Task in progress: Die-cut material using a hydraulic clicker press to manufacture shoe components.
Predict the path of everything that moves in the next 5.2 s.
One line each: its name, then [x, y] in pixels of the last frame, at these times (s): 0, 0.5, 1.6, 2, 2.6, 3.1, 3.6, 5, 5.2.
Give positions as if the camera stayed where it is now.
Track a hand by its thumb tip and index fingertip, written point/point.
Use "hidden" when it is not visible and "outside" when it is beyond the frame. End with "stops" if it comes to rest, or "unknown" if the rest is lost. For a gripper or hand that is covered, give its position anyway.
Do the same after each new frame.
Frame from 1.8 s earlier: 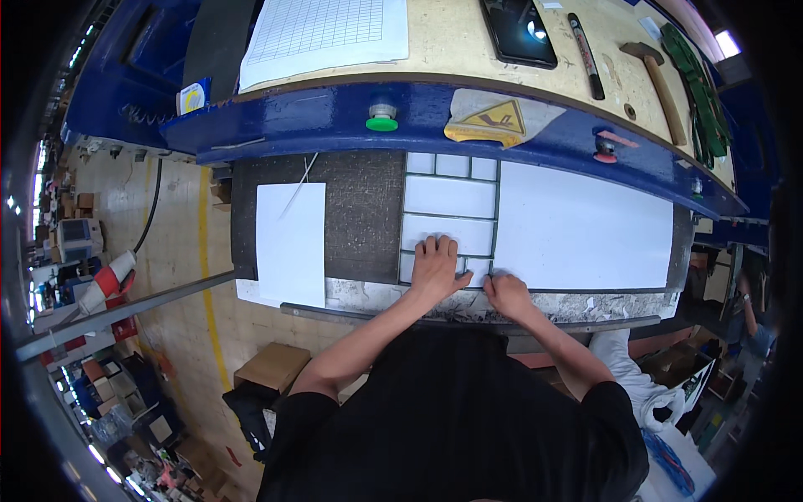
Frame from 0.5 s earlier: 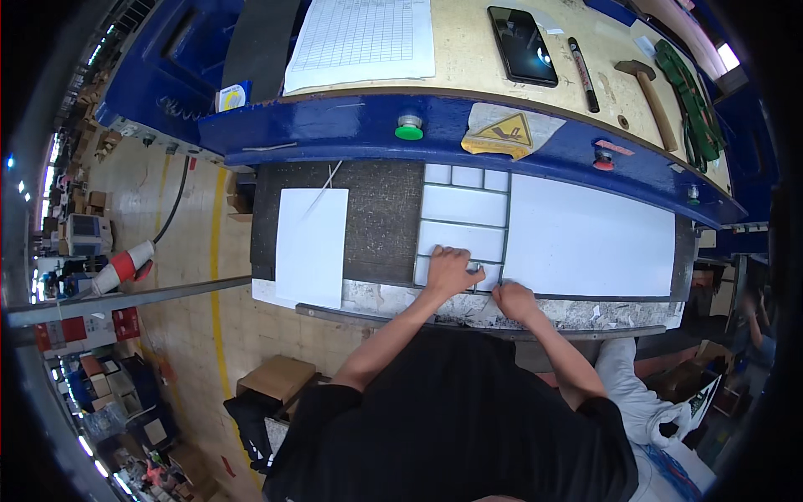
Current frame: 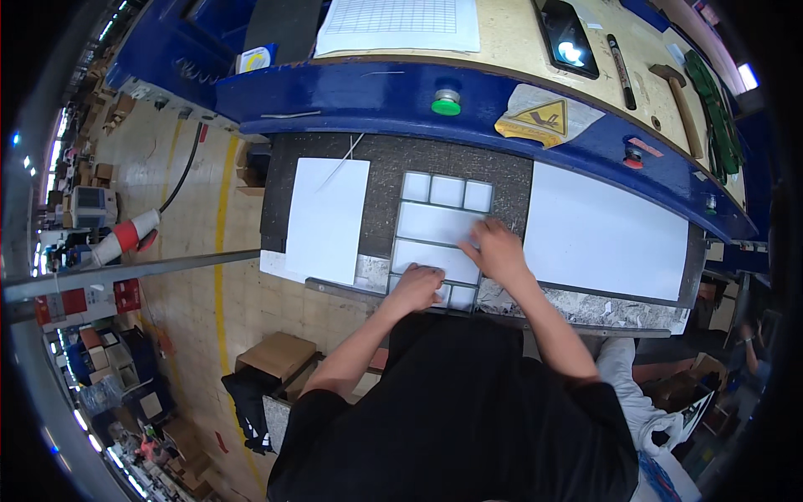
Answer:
green grid cutting die: [440, 241] [439, 241] [530, 229] [569, 226] [561, 225] stops
left hand: [443, 297]/[438, 282] [444, 282]/[438, 278] [540, 271]/[523, 269] [550, 257]/[550, 248] [509, 283]/[503, 268] [512, 283]/[504, 266] [511, 282]/[504, 266] [513, 280]/[506, 264] [517, 279]/[509, 263]
right hand: [461, 245]/[474, 237] [433, 214]/[443, 185] [518, 201]/[522, 184] [588, 222]/[602, 203] [588, 217]/[590, 193] [587, 215]/[590, 194] [588, 216]/[592, 196] [588, 209]/[590, 192] [590, 209]/[591, 191]

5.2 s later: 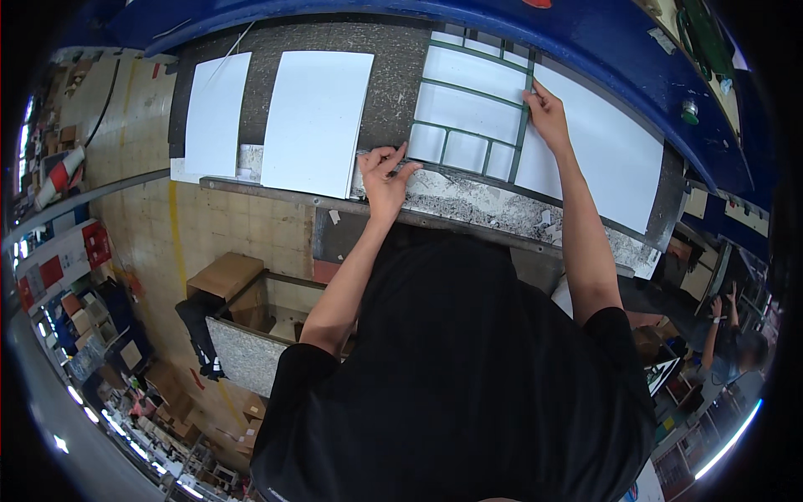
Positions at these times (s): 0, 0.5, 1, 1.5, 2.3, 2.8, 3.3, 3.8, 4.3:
green grid cutting die: [472, 98] [473, 96] [474, 99] [474, 100] [486, 50] [486, 50] [486, 50] [479, 77] [469, 99]
cut white sheet stack: hidden hidden hidden hidden hidden hidden hidden [473, 80] [467, 104]
sliding press table with handle bar: [414, 133] [414, 133] [414, 133] [414, 133] [437, 76] [461, 66] [456, 67] [442, 140] [442, 140]
left hand: [418, 166]/[406, 146] [421, 165]/[407, 145] [415, 169]/[404, 148] [410, 177]/[402, 151] [449, 91]/[441, 95] [452, 87]/[440, 82] [451, 95]/[440, 87] [485, 120]/[466, 107] [485, 153]/[467, 130]
right hand: [523, 94]/[528, 76] [524, 93]/[530, 77] [519, 95]/[526, 81] [525, 101]/[528, 90] [702, 139]/[696, 138] [586, 145]/[593, 138] [585, 150]/[591, 144] [520, 147]/[527, 170] [496, 173]/[507, 192]

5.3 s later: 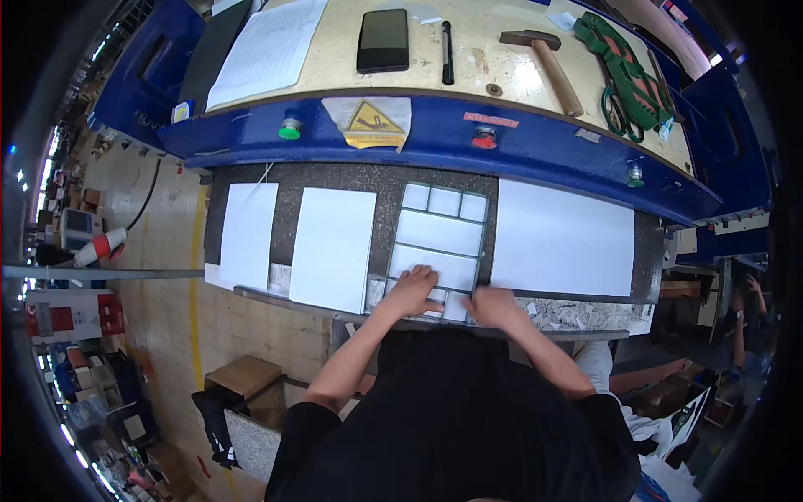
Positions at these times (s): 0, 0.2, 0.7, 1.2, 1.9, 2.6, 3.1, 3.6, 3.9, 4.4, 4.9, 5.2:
green grid cutting die: [438, 251] [430, 261] [440, 255] [512, 239] [546, 233] [542, 237] [543, 231] [556, 212] stops
cut white sheet stack: [438, 251] [430, 262] [444, 263] [492, 251] stops
sliding press table with handle bar: [433, 255] [433, 255] [433, 255] [433, 255] [433, 255] [433, 255] [433, 255] [433, 255] [461, 219] [461, 194] [470, 195] [473, 211]
left hand: [444, 302]/[433, 278] [430, 308]/[427, 293] [443, 304]/[435, 293] [522, 283]/[505, 270] [490, 295]/[483, 274] [483, 289]/[479, 274] [481, 297]/[480, 280] [489, 264]/[482, 236] [508, 268]/[502, 264] [515, 252]/[511, 232] [514, 248]/[509, 225] [507, 263]/[504, 242]
right hand: [463, 291]/[479, 295] [439, 242]/[448, 217] [422, 217]/[434, 215] [518, 248]/[521, 225] [560, 251]/[565, 232] [558, 256]/[561, 237] [557, 264]/[561, 244] [576, 234]/[577, 224] [624, 188]/[614, 195] [564, 258]/[577, 240] [569, 254]/[577, 235] [572, 266]/[575, 253]

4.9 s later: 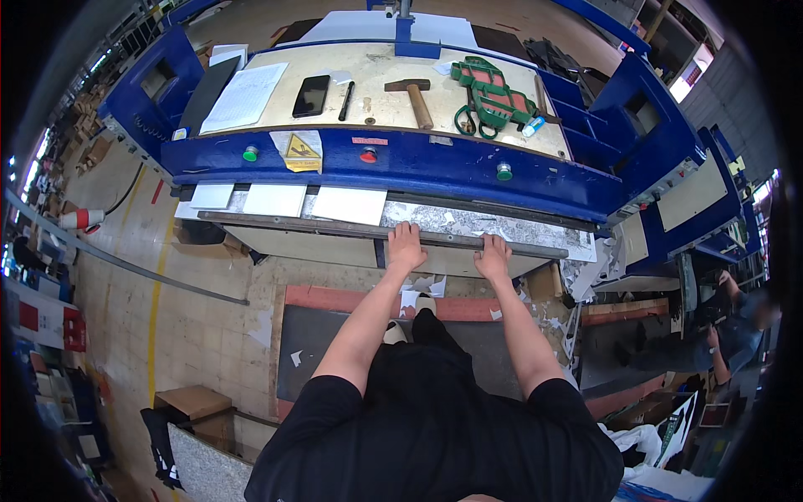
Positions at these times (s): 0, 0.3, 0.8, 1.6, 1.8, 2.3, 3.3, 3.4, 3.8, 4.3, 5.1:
green grid cutting die: [438, 198] [438, 198] [435, 218] [433, 215] [434, 219] [433, 231] [440, 227] [434, 228] [438, 224] [439, 219] [418, 255]
wooden-handled hammer: [417, 102] [417, 102] [417, 102] [417, 102] [417, 102] [434, 70] [508, 330] [486, 322] [566, 174] [561, 141] [561, 141]
cut white sheet stack: hidden hidden [435, 229] [435, 229] [435, 229] [435, 229] [435, 229] [435, 229] [435, 229] [439, 228] [417, 266]
sliding press table with handle bar: [388, 215] [387, 227] [390, 279] stops
left hand: [422, 249]/[415, 229] [416, 264]/[412, 245] [448, 269]/[433, 248] [450, 281]/[431, 256] [447, 279]/[430, 253] [425, 277]/[426, 255] [429, 274]/[428, 251] [428, 276]/[426, 253] [436, 262]/[426, 250] [439, 254]/[431, 243] [407, 299]/[407, 299]
right hand: [478, 254]/[483, 236] [482, 264]/[484, 251] [462, 280]/[473, 290] [458, 268]/[462, 281] [451, 184]/[460, 197] [444, 81]/[434, 83] [491, 321]/[491, 324] [484, 330]/[483, 333] [562, 188]/[570, 191] [511, 199]/[514, 199] [413, 250]/[420, 234]

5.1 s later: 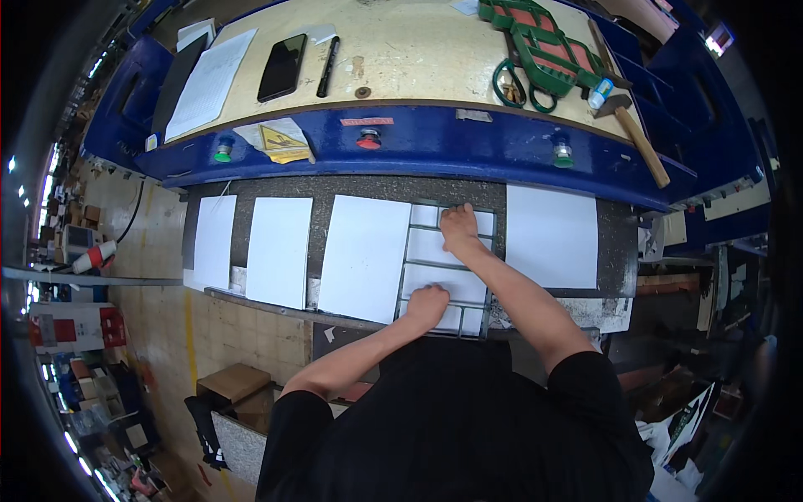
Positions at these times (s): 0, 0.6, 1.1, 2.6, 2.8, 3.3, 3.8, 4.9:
green grid cutting die: [448, 267] [539, 238] [540, 240] [556, 249] stops
left hand: [437, 303]/[436, 301] [544, 270]/[530, 265] [490, 277]/[479, 272] [499, 292]/[492, 274] [495, 295]/[489, 276] stops
right hand: [443, 240]/[451, 220] [526, 221]/[535, 202] [563, 228]/[571, 219] [593, 271]/[596, 279] [591, 275]/[594, 281] stops

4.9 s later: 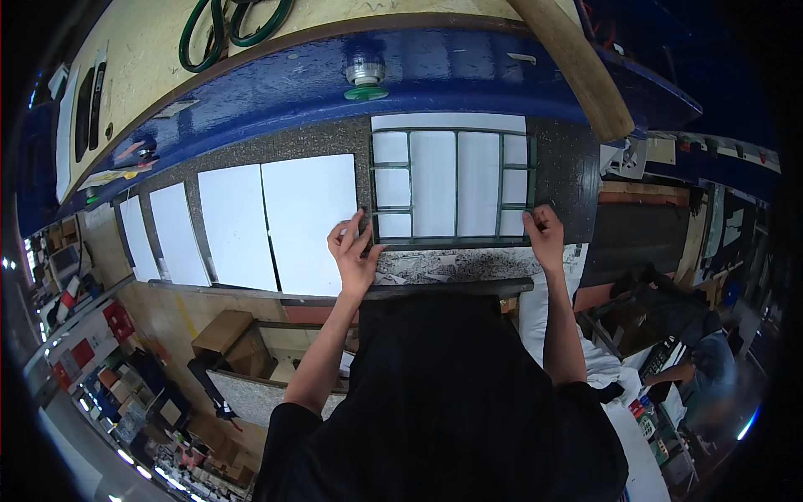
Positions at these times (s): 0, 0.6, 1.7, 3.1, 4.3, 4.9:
green grid cutting die: [454, 186] [452, 187] [451, 188] [425, 146] [425, 146] [451, 204]
sliding press table with handle bar: [340, 216] [340, 216] [340, 216] [306, 169] [310, 177] [331, 224]
left hand: [382, 247]/[372, 224] [380, 248]/[372, 227] [381, 248]/[370, 218] [420, 179]/[410, 182] [407, 204]/[395, 185] [423, 229]/[403, 210]
right hand: [526, 214]/[533, 222] [525, 212]/[533, 220] [524, 209]/[530, 218] [392, 79]/[402, 110] [472, 205]/[479, 184] [443, 217]/[461, 217]

